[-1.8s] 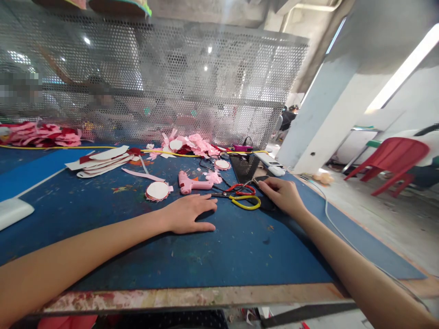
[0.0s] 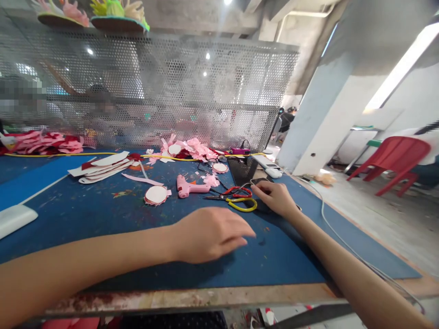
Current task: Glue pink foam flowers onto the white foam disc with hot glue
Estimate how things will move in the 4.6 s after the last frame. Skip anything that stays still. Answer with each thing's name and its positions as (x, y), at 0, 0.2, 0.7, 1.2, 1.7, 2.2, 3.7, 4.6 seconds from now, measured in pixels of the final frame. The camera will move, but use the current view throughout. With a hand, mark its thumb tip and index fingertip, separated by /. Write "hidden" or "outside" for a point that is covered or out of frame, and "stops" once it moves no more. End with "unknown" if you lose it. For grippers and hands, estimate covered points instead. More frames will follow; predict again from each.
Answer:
scissors with red and yellow handles: (235, 198) (235, 198) (235, 198) (235, 198) (235, 198) (235, 198) (224, 216) (188, 213)
long pink strip: (141, 179) (141, 179) (141, 179) (141, 179) (141, 179) (141, 179) (151, 181) (151, 204)
left hand: (251, 251)/(257, 239) (241, 251)/(233, 213) unknown
right hand: (252, 187)/(256, 196) (252, 187)/(257, 196) (251, 184)/(253, 192) (174, 132)/(150, 138) (139, 163)/(135, 145) (175, 157)/(174, 150) (204, 225)/(218, 216) (165, 215)/(188, 220)

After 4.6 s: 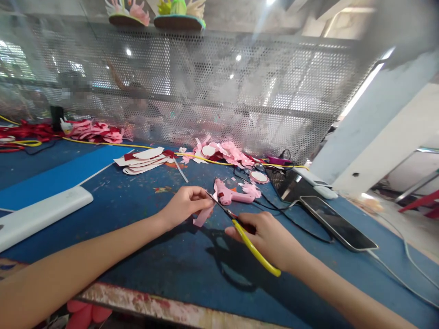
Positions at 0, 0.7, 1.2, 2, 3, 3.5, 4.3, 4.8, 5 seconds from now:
scissors with red and yellow handles: (241, 228) (255, 238) (255, 239) (251, 239) (257, 230) (245, 245) stops
pink hot glue gun: (228, 194) (228, 194) (228, 194) (228, 194) (228, 194) (228, 194) (248, 183) (254, 194) (248, 206)
long pink strip: (205, 211) (219, 224) (217, 226) (212, 226) (175, 181) (170, 190) stops
short pink strip piece: hidden hidden hidden hidden (174, 164) (173, 164) (196, 197) (197, 201) (196, 201)
left hand: (214, 203)/(211, 203) (222, 201)/(221, 215) (222, 202)/(219, 217) (221, 204)/(218, 218) (179, 163)/(175, 161) (181, 168)/(181, 166) (205, 192)/(204, 192) (206, 196)/(205, 195) (204, 196)/(205, 196)
right hand: (224, 229)/(249, 239) (283, 221)/(247, 258) (281, 223)/(254, 259) (245, 226)/(258, 267) (240, 229)/(261, 234) (251, 203)/(250, 196) (256, 193)/(252, 176) (245, 205)/(251, 215) (240, 213)/(248, 218)

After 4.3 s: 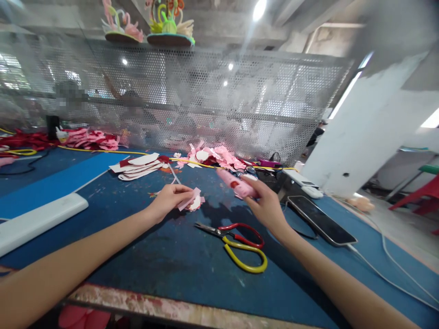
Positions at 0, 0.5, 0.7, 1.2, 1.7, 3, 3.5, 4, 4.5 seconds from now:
pink hot glue gun: (237, 185) (240, 195) (234, 206) (230, 210) (230, 211) (229, 212) (225, 209) (226, 201) (226, 201)
short pink strip piece: (188, 199) (188, 203) (188, 203) (187, 205) (188, 206) (188, 197) (205, 206) (222, 222) (224, 208)
left hand: (196, 194)/(195, 194) (197, 198)/(197, 197) (195, 198)/(196, 198) (196, 199)/(198, 201) (198, 200)/(198, 203) (196, 192)/(194, 192) (209, 203)/(205, 200) (227, 216)/(222, 212) (227, 214)/(226, 210)
right hand: (244, 194)/(240, 178) (232, 205)/(239, 214) (227, 212)/(235, 217) (226, 216)/(231, 218) (225, 218)/(232, 221) (226, 217)/(234, 224) (233, 212)/(231, 210) (231, 219)/(223, 220) (228, 212)/(229, 214)

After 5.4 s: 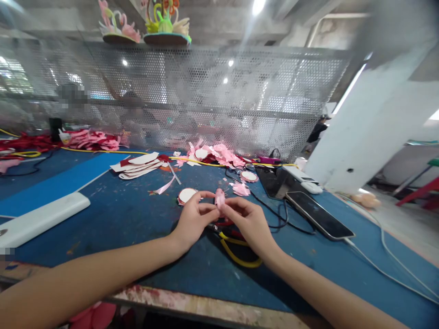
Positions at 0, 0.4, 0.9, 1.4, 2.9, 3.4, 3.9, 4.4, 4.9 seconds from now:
short pink strip piece: (220, 204) (220, 210) (222, 210) (222, 210) (211, 205) (213, 204) (221, 208) (226, 211) (225, 213)
left hand: (225, 209)/(215, 197) (225, 210)/(208, 195) (227, 211)/(210, 197) (226, 214)/(209, 198) (216, 205)/(203, 195) (220, 208)/(204, 195) (226, 215)/(210, 192) (225, 218)/(213, 196) (227, 219)/(213, 197)
right hand: (221, 204)/(220, 206) (221, 206)/(220, 208) (221, 206)/(222, 210) (221, 208)/(221, 209) (278, 188)/(297, 187) (276, 180)/(289, 171) (222, 217)/(222, 214) (227, 212)/(228, 215) (227, 214)/(227, 215)

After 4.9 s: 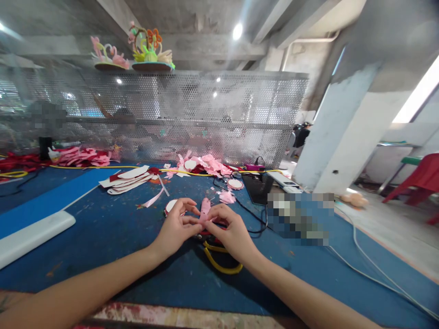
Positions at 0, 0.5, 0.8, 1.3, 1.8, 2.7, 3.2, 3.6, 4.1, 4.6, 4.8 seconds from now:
white foam disc with pink trim: (171, 207) (171, 207) (171, 207) (171, 207) (171, 207) (171, 207) (176, 207) (174, 203) (181, 208) (185, 213) (185, 213)
short pink strip piece: (203, 220) (203, 220) (204, 220) (205, 222) (204, 222) (204, 220) (200, 228) (197, 235) (197, 228) (198, 221) (198, 221)
left hand: (205, 226)/(193, 206) (205, 222)/(195, 208) (206, 222)/(196, 209) (206, 224)/(197, 209) (207, 227)/(198, 210) (205, 222)/(196, 209) (181, 205)/(176, 197) (181, 202)/(177, 197) (189, 207)/(189, 201) (192, 204)/(195, 204) (192, 204)/(196, 204)
right hand: (205, 221)/(205, 222) (204, 218)/(205, 222) (203, 219)/(205, 221) (205, 217)/(209, 221) (206, 218)/(208, 220) (203, 220)/(206, 221) (214, 223)/(207, 226) (204, 231)/(198, 237) (208, 214)/(208, 216) (200, 223)/(207, 222) (200, 224)/(208, 224)

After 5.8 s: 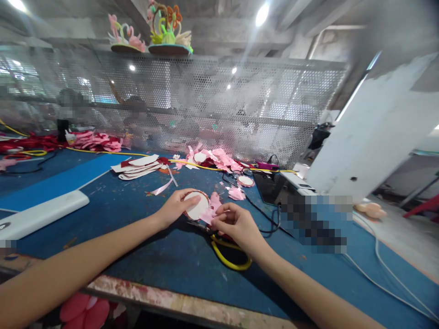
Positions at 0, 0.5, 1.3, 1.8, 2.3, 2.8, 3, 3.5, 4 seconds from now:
pink hot glue gun: (215, 202) (215, 202) (218, 210) (221, 212) (216, 211) (218, 210) (217, 212) (213, 205) (214, 205)
white foam disc with pink trim: (196, 206) (196, 205) (189, 195) (187, 192) (186, 191) (187, 192) (186, 190) (185, 191) (190, 196)
short pink strip piece: (206, 217) (207, 217) (209, 240) (209, 240) (209, 240) (209, 240) (209, 240) (209, 240) (211, 227)
left hand: (202, 197)/(204, 198) (202, 196)/(205, 197) (194, 194)/(193, 185) (190, 191)/(190, 182) (189, 191)/(189, 182) (190, 191)/(190, 182) (189, 189)/(188, 180) (190, 189)/(189, 181) (194, 192)/(192, 185)
right hand: (209, 220)/(217, 215) (210, 220)/(217, 216) (230, 218)/(223, 204) (219, 214)/(223, 214) (213, 216)/(223, 221) (215, 214)/(226, 220) (213, 217)/(225, 223) (219, 217)/(216, 214) (205, 228)/(217, 231)

